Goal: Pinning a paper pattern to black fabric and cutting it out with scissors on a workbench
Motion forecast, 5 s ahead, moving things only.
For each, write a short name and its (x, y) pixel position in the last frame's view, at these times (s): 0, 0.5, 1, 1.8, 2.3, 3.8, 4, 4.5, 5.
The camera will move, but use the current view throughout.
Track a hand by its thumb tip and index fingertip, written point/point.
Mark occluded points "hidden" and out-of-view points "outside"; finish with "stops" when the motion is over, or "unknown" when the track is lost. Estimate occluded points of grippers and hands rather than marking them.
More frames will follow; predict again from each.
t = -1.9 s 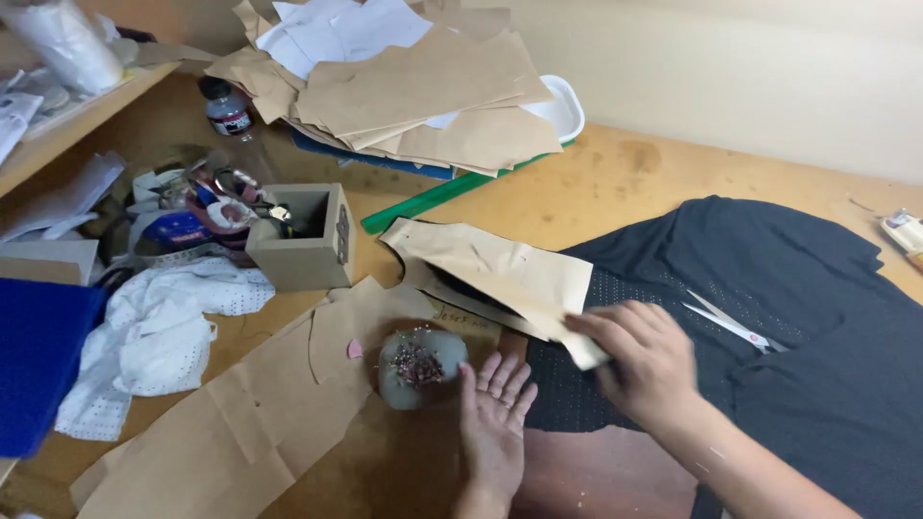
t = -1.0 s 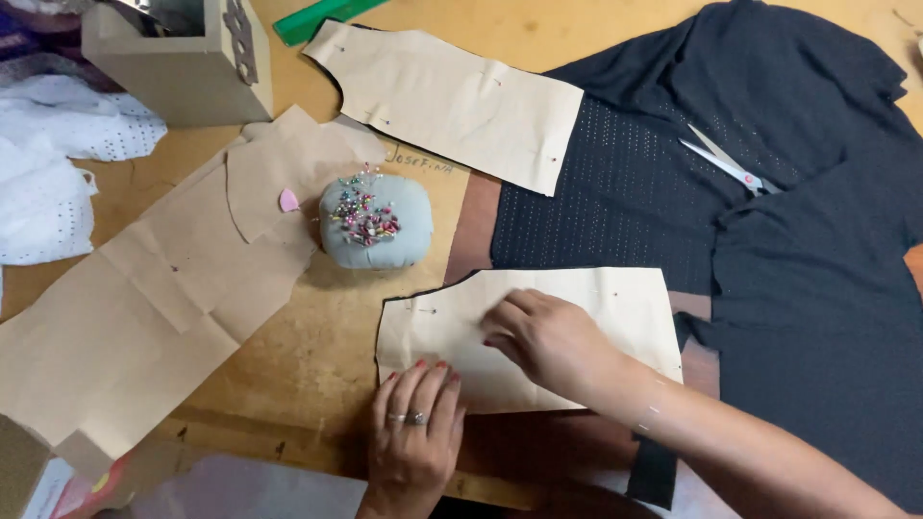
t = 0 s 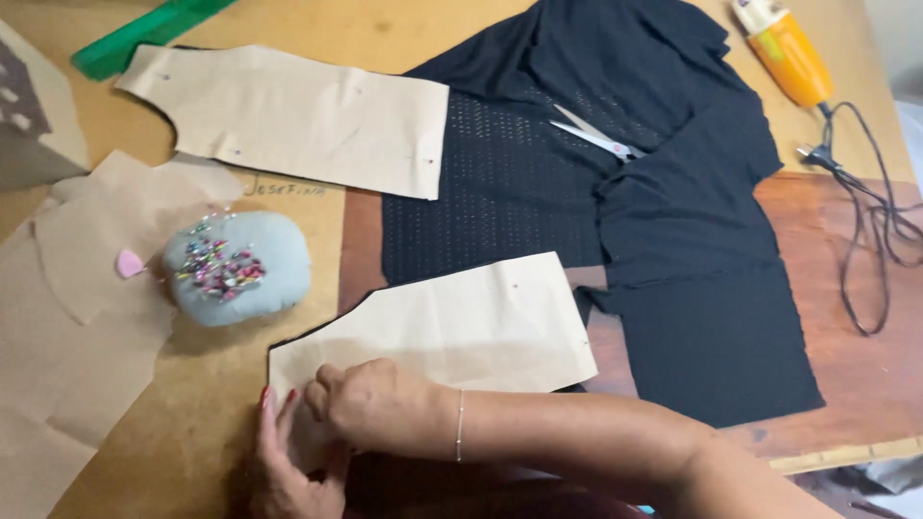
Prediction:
left hand: (355, 432)/(262, 396) (359, 429)/(281, 396) (317, 414)/(322, 406) (198, 224)/(201, 225) (227, 233)/(244, 241) (517, 400)/(493, 374) (501, 394)/(489, 375) (410, 348)/(424, 339) (411, 204)/(367, 163)
right hand: (323, 404)/(323, 396) (513, 284)/(525, 282) (554, 282)/(563, 279) (295, 210)/(290, 226) (249, 201)/(237, 211) (579, 271)/(576, 283) (366, 235)/(366, 245) (345, 185)/(339, 162) (437, 172)/(444, 155)

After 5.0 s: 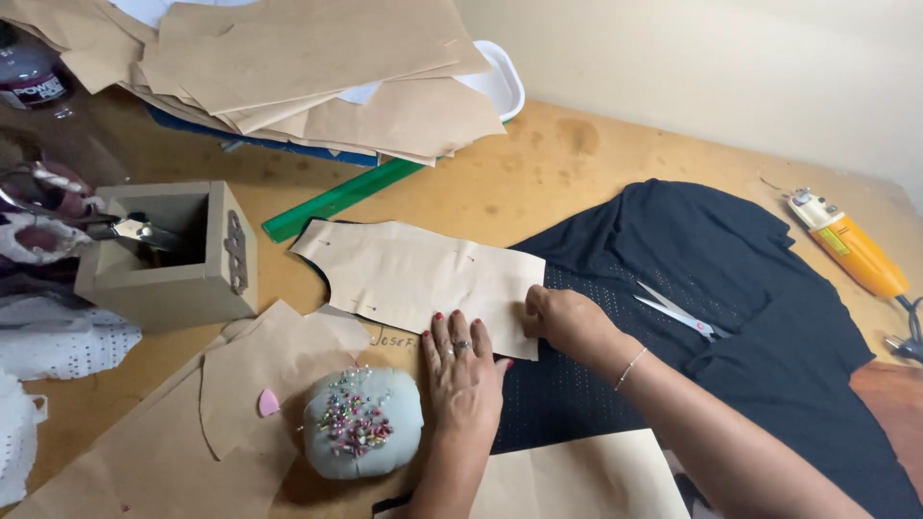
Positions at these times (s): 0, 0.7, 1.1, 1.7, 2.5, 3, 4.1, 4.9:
narrow tan paper pattern with deep neckline: (425, 281) (425, 281) (425, 281) (425, 281) (425, 281) (425, 281) (425, 281) (511, 210)
left hand: (508, 360)/(476, 320) (505, 358)/(458, 315) (506, 356)/(461, 315) (506, 357)/(466, 339) (498, 347)/(465, 312) (507, 350)/(464, 326) (483, 346)/(466, 333) (514, 286)/(507, 253)
right hand: (529, 329)/(536, 314) (488, 256)/(488, 266) (510, 267)/(524, 273) (388, 303)/(405, 301) (418, 366)/(407, 361) (409, 321)/(383, 320) (574, 333)/(572, 317) (625, 391)/(629, 385)

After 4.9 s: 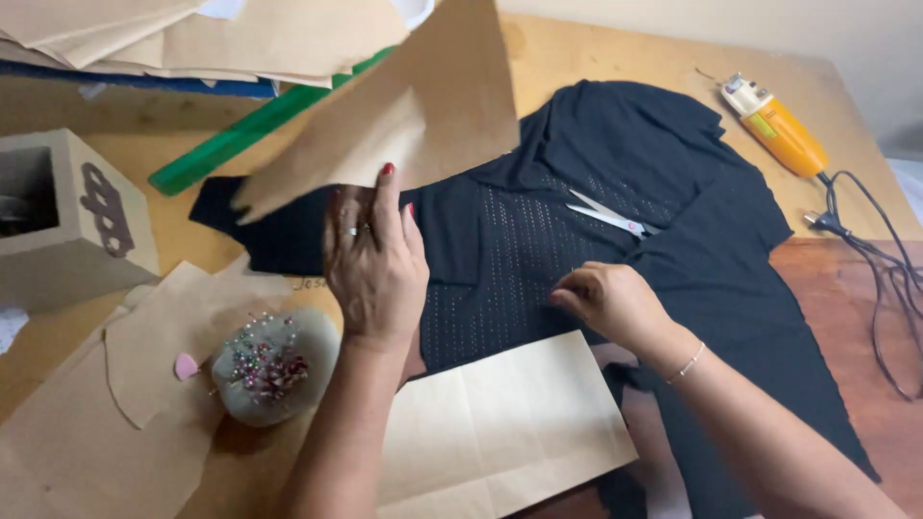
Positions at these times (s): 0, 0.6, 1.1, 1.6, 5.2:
narrow tan paper pattern with deep neckline: (404, 123) (531, 386) (537, 453) (502, 433) hidden
cut black eyelet fabric piece with deep neckline: (325, 231) (325, 231) (325, 231) (325, 231) (557, 281)
left hand: (403, 203)/(390, 168) (636, 490)/(622, 462) (622, 514)/(622, 505) (329, 480)/(297, 469) outside
right hand: (553, 296)/(557, 290) (697, 368)/(640, 356) (642, 404)/(632, 401) (600, 389)/(593, 378) (642, 207)/(644, 217)

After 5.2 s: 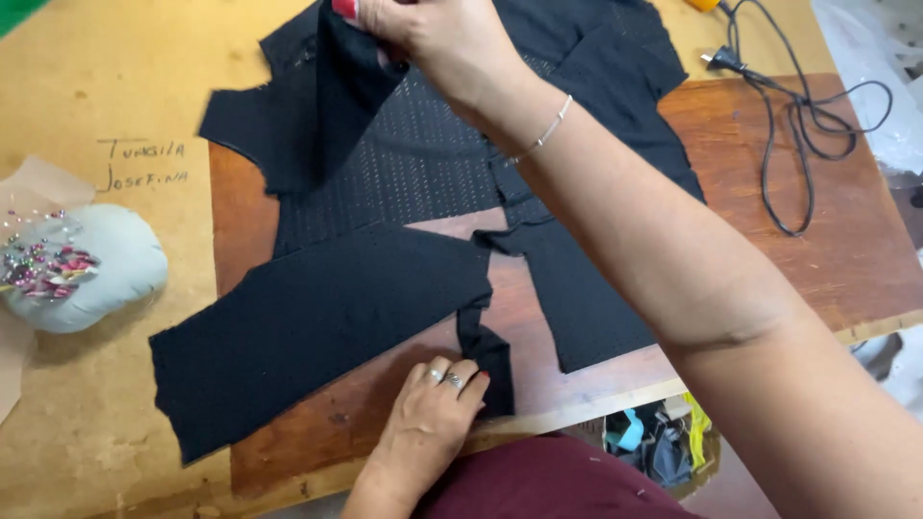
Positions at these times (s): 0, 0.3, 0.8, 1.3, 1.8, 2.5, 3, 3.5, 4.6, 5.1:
cut black eyelet fabric piece with deep neckline: (310, 115) (434, 166) (495, 200) (590, 256) (761, 124) (568, 318) stops
cut black eyelet fabric piece with shallow neckline: (310, 339) (310, 339) (310, 339) (310, 339) (310, 339) (310, 339) (327, 319) (286, 333) (482, 351) (714, 372)
left hand: (479, 400)/(482, 380) (487, 366)/(472, 338) (518, 166)/(505, 165) (590, 221)/(520, 252) (561, 166)/(593, 175) (440, 389)/(454, 367) (221, 350)/(212, 325) (175, 372)/(176, 371) unknown
right hand: outside/(385, 20) (459, 111)/(477, 54) (624, 84)/(591, 54) outside outside (630, 355)/(630, 348) (480, 202)/(465, 185) (390, 246)/(390, 237) (363, 485)/(288, 457) unknown

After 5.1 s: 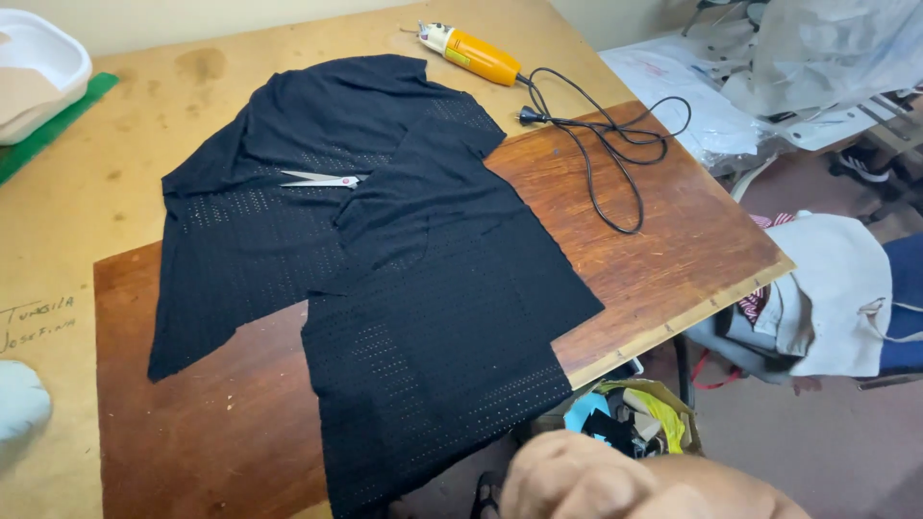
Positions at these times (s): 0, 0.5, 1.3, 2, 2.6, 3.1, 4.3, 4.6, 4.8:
cut black eyelet fabric piece with deep neckline: (430, 368) (430, 368) (447, 359) (459, 352) (432, 350) (191, 171) (256, 399) (275, 405) (271, 415)
cut black eyelet fabric piece with shallow neckline: (201, 300) (451, 232) (385, 168) (397, 250) (378, 205) (191, 158) outside outside outside

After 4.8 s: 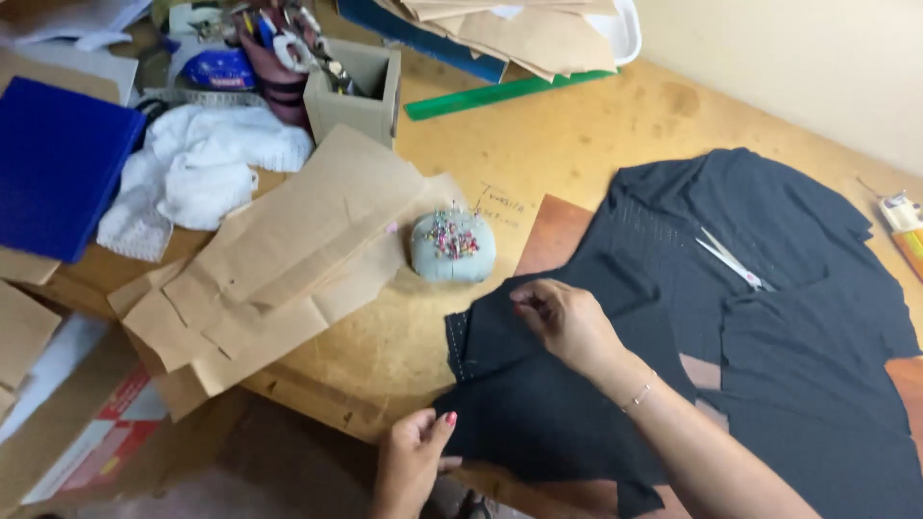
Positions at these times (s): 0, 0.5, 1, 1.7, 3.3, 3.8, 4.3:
cut black eyelet fabric piece with deep neckline: (562, 382) (562, 381) (578, 369) (574, 367) (537, 363) (500, 154) (466, 178)
cut black eyelet fabric piece with shallow neckline: (562, 392) (562, 388) (578, 376) (574, 375) (539, 373) (500, 154) (466, 178)
large black eyelet fabric: (757, 310) (757, 310) (757, 310) (757, 310) (757, 310) (757, 310) (732, 303)
sewing pin with pearl head: hidden hidden (480, 408) (480, 413) (504, 393) hidden hidden
left hand: (453, 417)/(444, 437) (451, 410)/(440, 427) (455, 405)/(449, 414) (461, 406)/(463, 401) unknown
right hand: (518, 310)/(516, 301) (479, 229)/(487, 229) (483, 405)/(489, 413) (488, 407)/(489, 416) (661, 430)/(650, 395) (747, 165)/(740, 136) (668, 359)/(681, 339)

